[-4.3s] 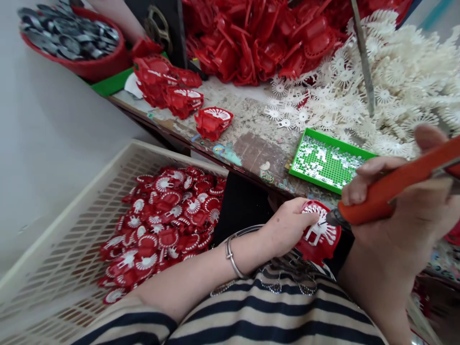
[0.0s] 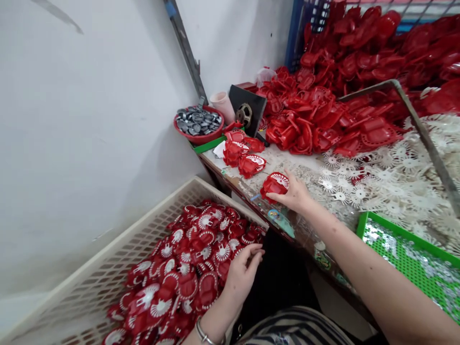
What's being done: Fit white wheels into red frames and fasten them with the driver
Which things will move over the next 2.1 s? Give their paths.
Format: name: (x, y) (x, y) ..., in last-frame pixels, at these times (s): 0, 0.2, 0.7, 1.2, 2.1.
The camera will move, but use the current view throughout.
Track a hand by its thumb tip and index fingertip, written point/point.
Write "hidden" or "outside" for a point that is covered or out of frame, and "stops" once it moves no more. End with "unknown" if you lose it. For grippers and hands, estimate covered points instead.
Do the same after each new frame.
red frame with white wheel: (275, 185) (291, 181) (294, 241) (306, 267) (329, 286)
left hand: (261, 253)/(262, 247) (270, 241)/(268, 235) (294, 232)/(297, 228) (308, 249)/(308, 246) (329, 255)/(333, 255)
right hand: (267, 194)/(285, 170) (280, 193)/(298, 167) (314, 215)/(315, 198) (335, 186)/(336, 193) (418, 249)/(409, 232)

